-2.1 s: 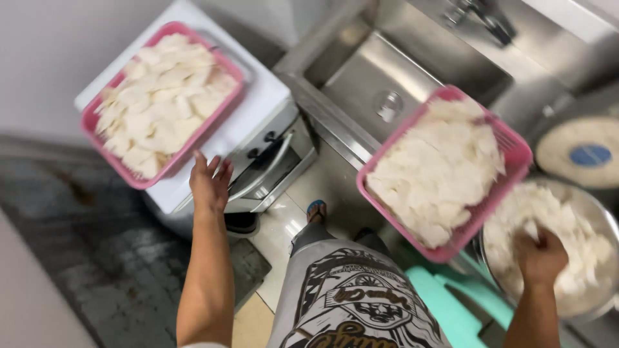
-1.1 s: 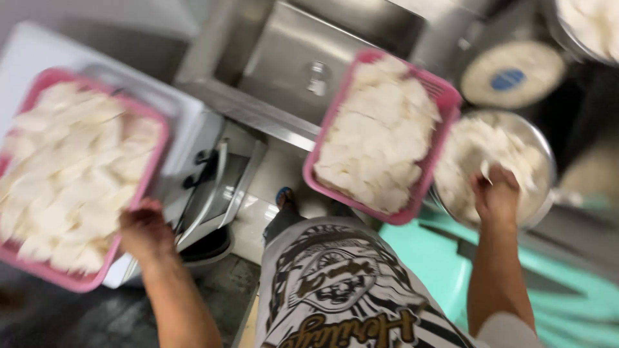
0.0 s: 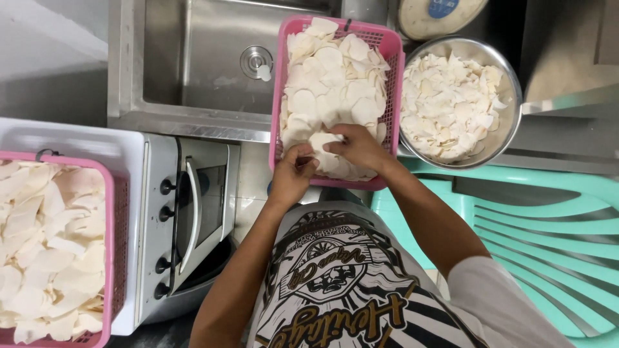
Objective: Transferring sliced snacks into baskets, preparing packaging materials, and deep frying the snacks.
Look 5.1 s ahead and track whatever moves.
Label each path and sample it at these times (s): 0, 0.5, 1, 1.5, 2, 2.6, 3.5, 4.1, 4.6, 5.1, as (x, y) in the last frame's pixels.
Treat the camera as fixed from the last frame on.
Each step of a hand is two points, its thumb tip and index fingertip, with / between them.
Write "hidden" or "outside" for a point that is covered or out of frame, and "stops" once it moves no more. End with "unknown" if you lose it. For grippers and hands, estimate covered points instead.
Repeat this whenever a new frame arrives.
left hand: (316, 161)/(311, 145) (313, 128)/(313, 129) (336, 123)/(335, 118) (324, 119)/(320, 106) (317, 138)/(309, 124) (317, 118)/(310, 101) (333, 156)/(330, 149) (348, 171)/(337, 157) (356, 174)/(343, 159) (354, 160)/(347, 149)
right hand: (326, 143)/(326, 133) (358, 124)/(357, 123) (343, 112)/(344, 105) (348, 121)/(346, 118) (358, 129)/(359, 121) (360, 116)/(365, 102) (379, 112)/(382, 102) (393, 116)/(396, 108) (370, 172)/(374, 153) (368, 166)/(367, 157)

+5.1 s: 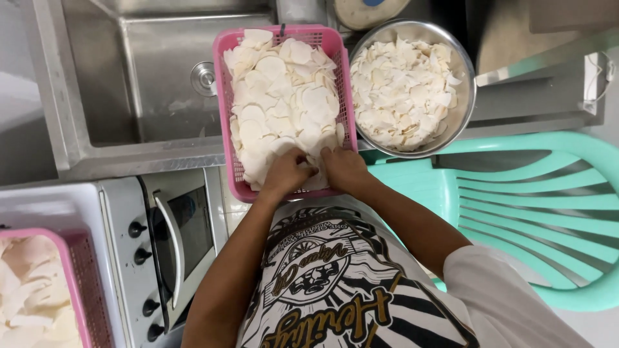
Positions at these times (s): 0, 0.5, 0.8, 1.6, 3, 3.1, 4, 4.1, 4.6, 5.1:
clump of white snack slices: (311, 166) (301, 148) (299, 136) (282, 139) hidden hidden hidden hidden hidden hidden
left hand: (316, 171)/(309, 160) (294, 132)/(291, 123) (287, 126)/(280, 118) (263, 124)/(266, 125) (267, 159)/(264, 153) (271, 163)/(268, 158) (272, 164)/(268, 163) stops
right hand: (334, 171)/(332, 162) (314, 139)/(317, 130) (322, 119)/(323, 119) (306, 144)/(306, 133) (396, 128)/(414, 108) (396, 141)/(422, 113) (398, 109)/(419, 105) (391, 112)/(412, 105) (403, 84)/(407, 84) (409, 120)/(421, 115)

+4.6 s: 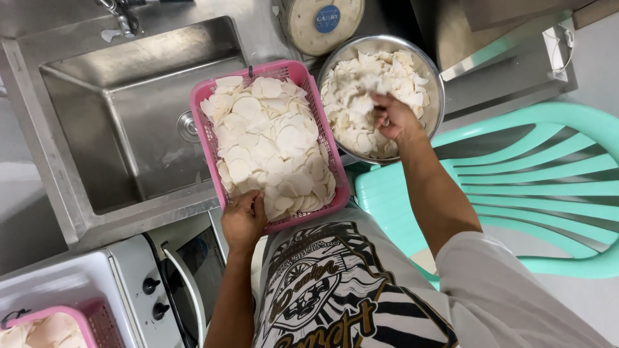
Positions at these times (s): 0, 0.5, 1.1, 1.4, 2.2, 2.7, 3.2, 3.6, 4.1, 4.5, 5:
right hand: (370, 93)/(375, 93) (387, 124)/(398, 116) (362, 153)/(374, 135) (359, 150)/(368, 130) (404, 103)/(407, 93) (347, 144)/(347, 137) (369, 119)/(383, 108) (381, 108)/(383, 99) (358, 128)/(358, 100) (403, 101)/(411, 105) (422, 82)/(418, 81)

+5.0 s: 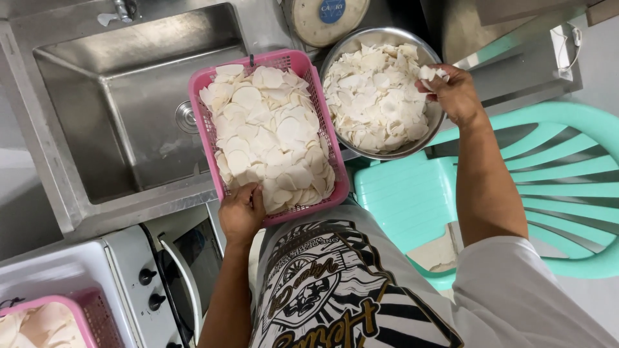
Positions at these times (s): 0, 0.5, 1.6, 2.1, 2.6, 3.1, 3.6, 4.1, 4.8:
right hand: (426, 77)/(421, 75) (414, 91)/(415, 88) (409, 92)/(409, 87) (393, 92)/(391, 95) (368, 107)/(367, 105) (388, 77)/(387, 66) (363, 111)/(373, 90) (365, 146)/(347, 137) (396, 100)/(401, 86)

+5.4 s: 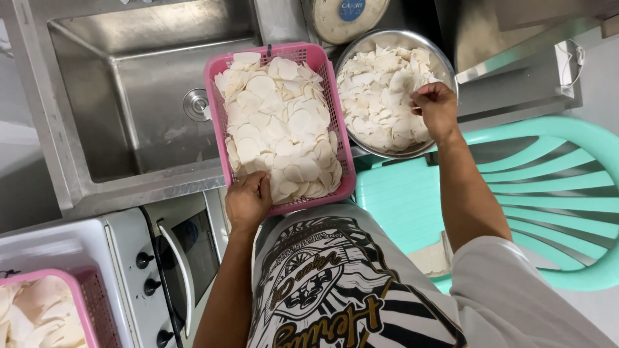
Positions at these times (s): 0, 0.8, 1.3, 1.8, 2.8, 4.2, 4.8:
small handful of white snack pieces: hidden hidden (367, 125) (423, 84) (404, 89) hidden hidden
left hand: (267, 175)/(264, 175) (271, 179)/(267, 179) (269, 181)/(266, 177) (272, 176)/(269, 173) (300, 179)/(295, 177) (345, 204)/(337, 192) (321, 322)/(312, 306)
right hand: (413, 95)/(416, 94) (403, 127)/(407, 117) (358, 119)/(373, 108) (420, 80)/(422, 80) (401, 94)/(398, 88) (443, 128)/(443, 120) (371, 269)/(367, 262)

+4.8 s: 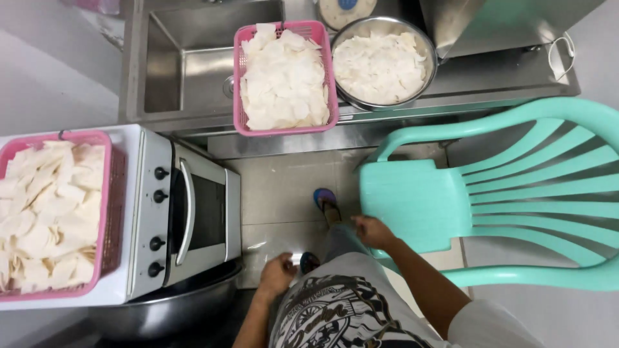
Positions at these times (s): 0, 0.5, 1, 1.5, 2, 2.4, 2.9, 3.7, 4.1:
left hand: (298, 267)/(293, 253) (305, 321)/(308, 333) (360, 343)/(354, 340) outside outside outside outside outside outside
right hand: (357, 228)/(355, 224) (396, 268)/(393, 255) (433, 282)/(427, 270) (436, 310)/(427, 300) outside/(455, 338) outside outside outside outside

